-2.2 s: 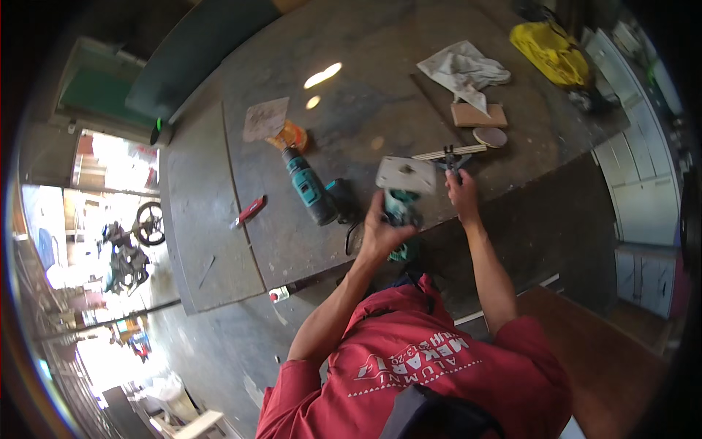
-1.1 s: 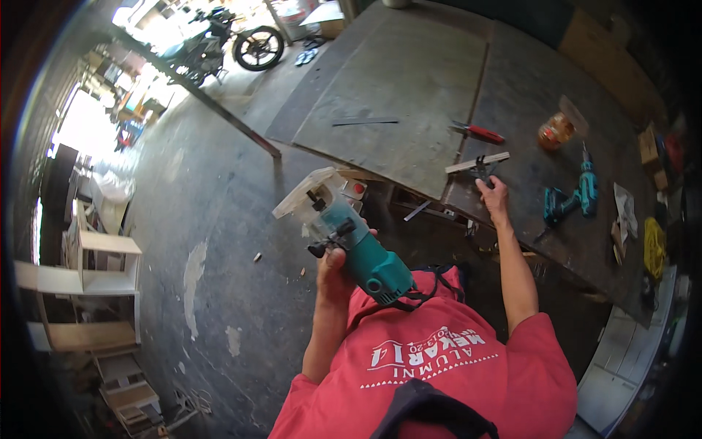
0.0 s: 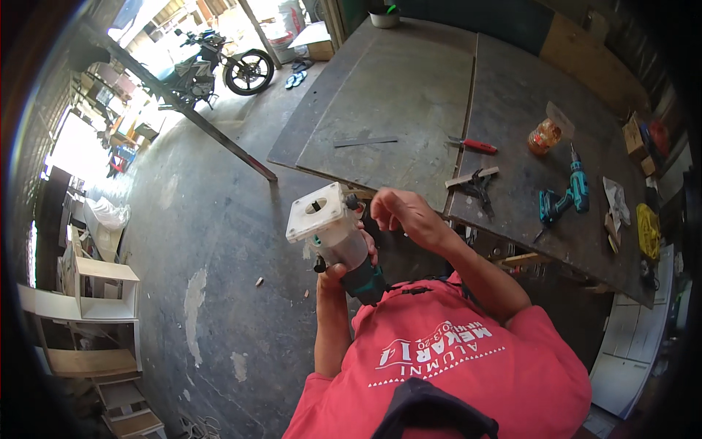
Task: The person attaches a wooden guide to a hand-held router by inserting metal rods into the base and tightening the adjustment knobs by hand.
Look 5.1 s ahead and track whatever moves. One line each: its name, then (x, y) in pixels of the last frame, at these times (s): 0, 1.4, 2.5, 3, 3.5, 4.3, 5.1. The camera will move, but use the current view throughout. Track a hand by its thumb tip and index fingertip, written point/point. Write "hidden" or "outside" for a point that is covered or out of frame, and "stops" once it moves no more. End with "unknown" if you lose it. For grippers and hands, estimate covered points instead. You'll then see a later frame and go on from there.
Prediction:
teal hand-held router with clear base: (341, 246) (368, 251) (361, 253) (359, 253) (351, 262) (360, 253) (378, 265)
wooden edge guide with metal bracket: (473, 181) (468, 181) (449, 153) (455, 159) (414, 184) (394, 191) (402, 200)
left hand: (344, 270)/(362, 222) (380, 267)/(377, 238) (369, 285)/(373, 239) (368, 286)/(375, 236) (360, 292)/(368, 242) (359, 280)/(373, 223) (375, 304)/(391, 227)
right hand: (385, 191)/(377, 213) (474, 192)/(484, 189) (414, 205)/(426, 189) (407, 214)/(427, 192) (427, 201)/(431, 182) (413, 190)/(402, 180) (412, 207)/(404, 181)

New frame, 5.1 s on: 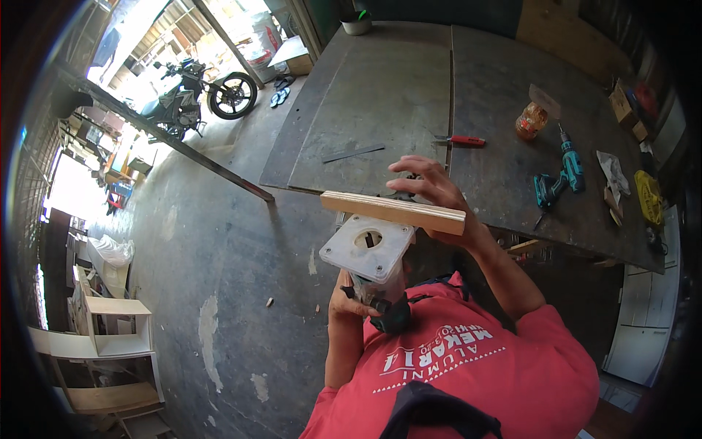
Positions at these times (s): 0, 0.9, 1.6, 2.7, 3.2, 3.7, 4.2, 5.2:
teal hand-held router with clear base: (376, 279) (343, 300) (346, 301) (346, 305) (346, 308) (339, 312) (347, 308) (353, 311)
wooden edge guide with metal bracket: (392, 211) (347, 225) (351, 225) (352, 228) (354, 237) (336, 242) (352, 238) (341, 256)
left hand: (377, 317)/(385, 239) (325, 327)/(345, 249) (329, 332)/(354, 255) (336, 337)/(358, 255) (334, 340)/(352, 261) (322, 343)/(335, 262) (325, 337)/(349, 263) (346, 350)/(362, 266)
right hand: (403, 217)/(390, 193) (357, 234)/(341, 232) (360, 239)/(345, 235) (368, 248)/(353, 240) (365, 257)/(347, 242) (345, 251)/(339, 256) (356, 260)/(344, 247) (366, 274)/(364, 238)

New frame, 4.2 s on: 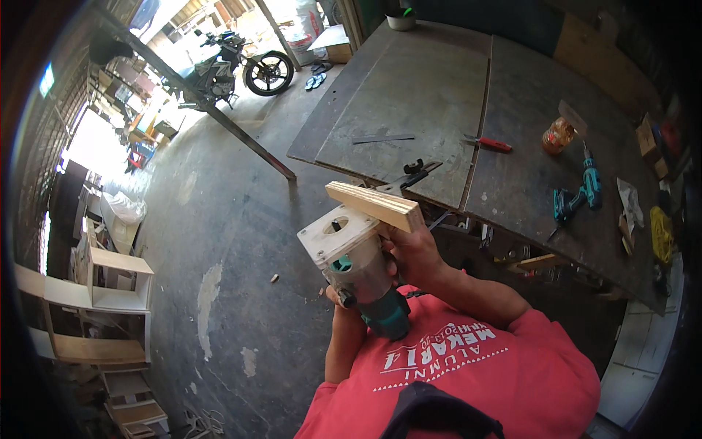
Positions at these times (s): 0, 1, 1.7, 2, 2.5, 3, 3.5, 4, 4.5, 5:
teal hand-held router with clear base: (360, 275) (366, 277) (360, 276) (361, 281) (365, 282) (364, 281) (365, 281) (358, 276) (342, 263) (348, 273)
wooden edge guide with metal bracket: (376, 203) (367, 210) (345, 222) (362, 230) (375, 228) (377, 226) (379, 224) (364, 215) (340, 187) (354, 209)
left hand: (332, 302)/(368, 231) (353, 315)/(381, 234) (349, 317)/(374, 244) (353, 323)/(378, 252) (359, 325)/(387, 251) (346, 326)/(387, 248) (361, 322)/(393, 248) (341, 313)/(376, 236) (311, 280)/(354, 204) (324, 302)/(360, 217)
right hand: (378, 223)/(367, 211) (388, 231)/(392, 194) (384, 265)/(375, 208) (395, 165)/(392, 147) (399, 179)/(390, 170) (409, 183)/(393, 173) (409, 191)/(391, 178) (401, 186)/(392, 176) (389, 167)/(394, 169) (402, 180)/(405, 176)

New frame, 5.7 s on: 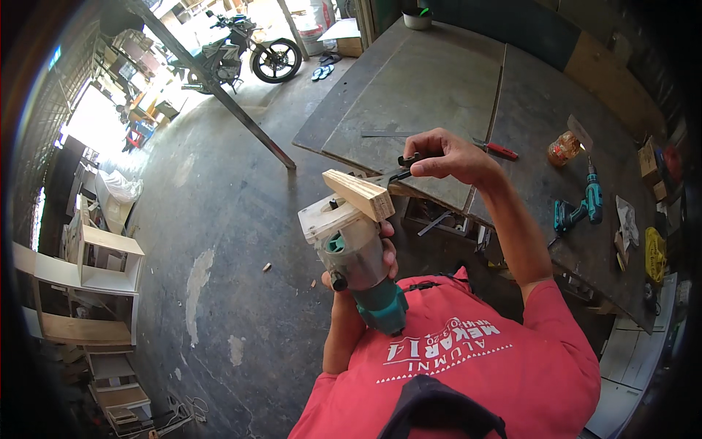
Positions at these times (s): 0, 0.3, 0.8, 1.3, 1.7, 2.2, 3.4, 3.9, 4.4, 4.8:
wooden edge guide with metal bracket: (362, 192) (364, 191) (348, 198) (347, 206) (335, 205) (348, 205) (353, 202) (351, 199) (360, 193) (354, 202)
left hand: (329, 290)/(371, 203) (330, 288)/(371, 202) (322, 288)/(366, 207) (323, 293)/(367, 213) (319, 298)/(357, 215) (325, 296)/(364, 217) (327, 298)/(365, 213) (329, 295)/(365, 210) (331, 292)/(373, 210) (325, 258)/(370, 216)
right hand: (412, 173)/(415, 168) (415, 171)/(416, 165) (409, 175)/(413, 172) (412, 177)/(410, 173) (408, 179)/(421, 178) (372, 205)/(366, 213) (394, 188)/(388, 175) (390, 182)/(386, 171) (397, 181)/(392, 170) (395, 184)/(390, 172)

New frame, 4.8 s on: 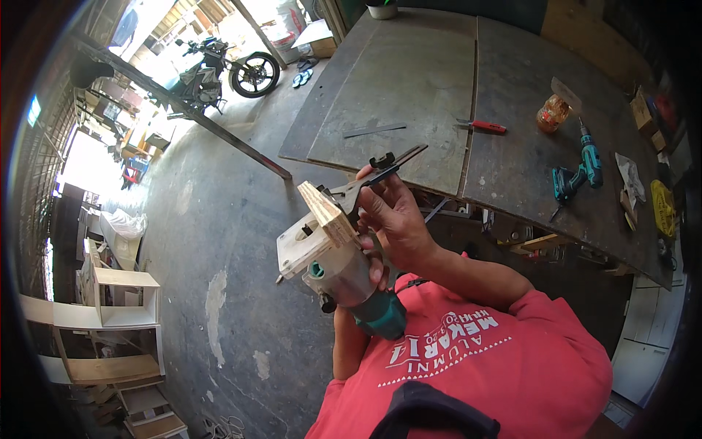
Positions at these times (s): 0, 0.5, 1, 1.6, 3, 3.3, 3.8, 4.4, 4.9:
wooden edge guide with metal bracket: (330, 212) (334, 217) (340, 215) (342, 218) (363, 208) (359, 210) (356, 213) (338, 221) (346, 220)
left hand: (314, 270)/(351, 222) (328, 311)/(352, 226) (330, 312)/(359, 226) (331, 311)/(359, 221) (333, 303)/(373, 227) (330, 297)/(372, 228) (333, 302)/(373, 228) (330, 310)/(360, 227) (333, 309)/(366, 230)
right hand: (366, 187)/(363, 175) (382, 185)/(361, 181) (368, 181)/(351, 192) (369, 188)/(360, 196) (403, 184)/(401, 174) (409, 187)/(405, 182) (408, 186)/(402, 179) (427, 188)/(429, 177) (376, 214)/(364, 211)

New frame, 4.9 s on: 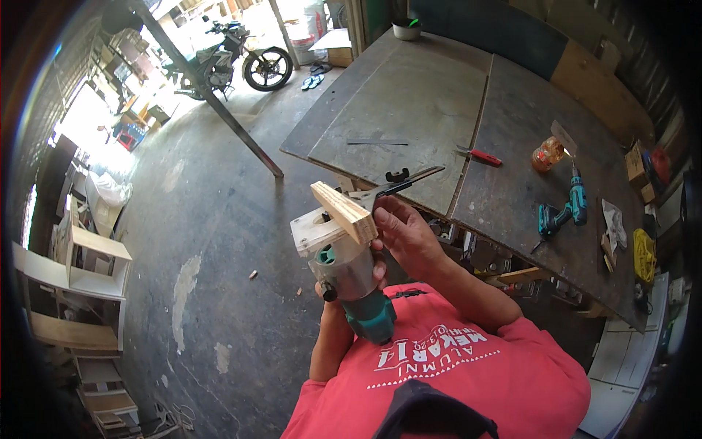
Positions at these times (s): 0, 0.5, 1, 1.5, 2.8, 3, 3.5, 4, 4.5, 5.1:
teal hand-held router with clear base: (347, 273) (352, 269) (353, 269) (353, 267) (348, 233) (349, 233) (348, 233) (344, 245) (349, 245) (352, 246)
wooden edge guide with metal bracket: (348, 211) (360, 200) (362, 199) (361, 196) (333, 160) (327, 167) (325, 166) (307, 181) (318, 185) (320, 182)
left hand: (321, 296)/(363, 225) (333, 297)/(374, 229) (338, 297)/(377, 232) (333, 292)/(375, 234) (314, 232)/(334, 257) (332, 244)/(324, 244) (319, 235)/(335, 261) (313, 239)/(358, 214) (317, 236)/(358, 216) (324, 240)/(363, 222)
right hand: (378, 209)/(365, 206) (383, 202)/(370, 200) (380, 210)/(374, 210) (379, 201)/(369, 213) (359, 265)/(353, 231) (364, 264)/(354, 231) (363, 264)/(351, 233) (363, 278)/(350, 259) (359, 279)/(348, 263) (364, 280)/(350, 262)

